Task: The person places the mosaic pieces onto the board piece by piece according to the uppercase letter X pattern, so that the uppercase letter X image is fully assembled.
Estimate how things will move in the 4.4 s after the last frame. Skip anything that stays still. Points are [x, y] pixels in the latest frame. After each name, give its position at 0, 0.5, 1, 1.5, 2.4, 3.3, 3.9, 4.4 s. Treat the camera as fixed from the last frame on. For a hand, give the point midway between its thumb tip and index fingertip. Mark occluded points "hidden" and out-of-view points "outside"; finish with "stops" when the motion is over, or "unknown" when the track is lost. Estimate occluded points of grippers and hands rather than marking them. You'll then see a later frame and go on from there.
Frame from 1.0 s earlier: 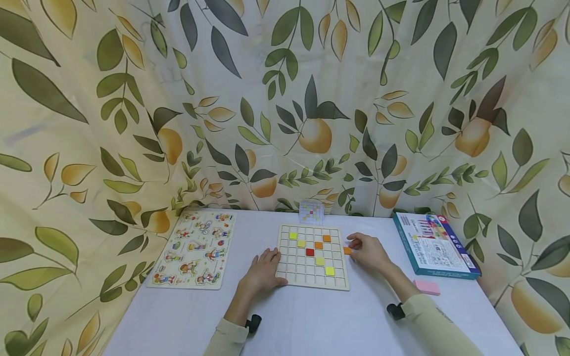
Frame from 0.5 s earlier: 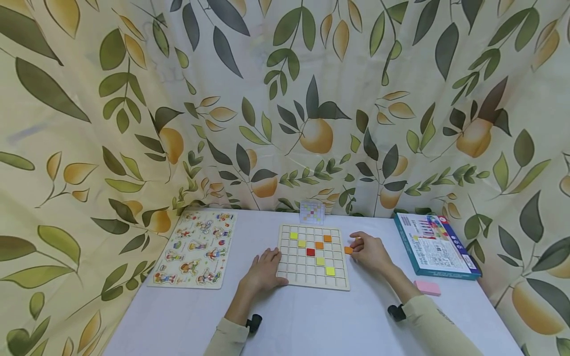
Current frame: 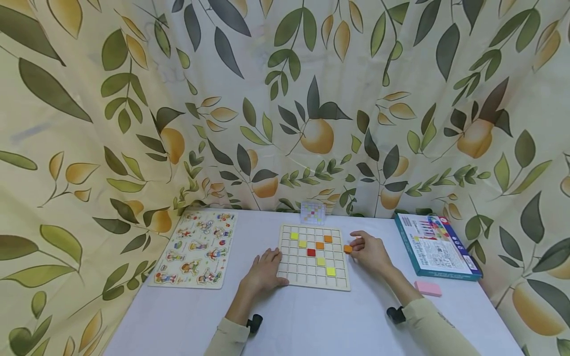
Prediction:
orange square mosaic tile: [348, 249] [341, 247] [326, 248] [310, 255] [302, 260] stops
right hand: [362, 243] [353, 242] [339, 244] [323, 249] [314, 256] [343, 240] [368, 240] [368, 240]

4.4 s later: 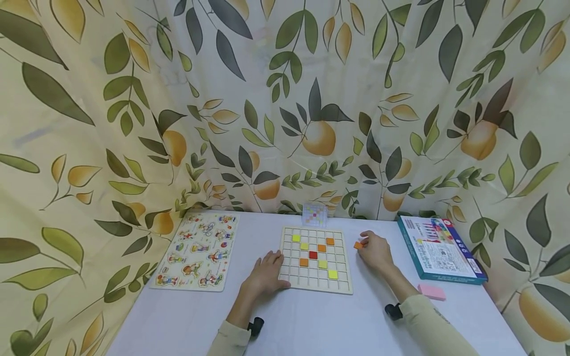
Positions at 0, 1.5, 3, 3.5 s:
orange square mosaic tile: [358, 245] [325, 250] [294, 270] [294, 270]
right hand: [371, 243] [336, 243] [307, 267] [315, 263]

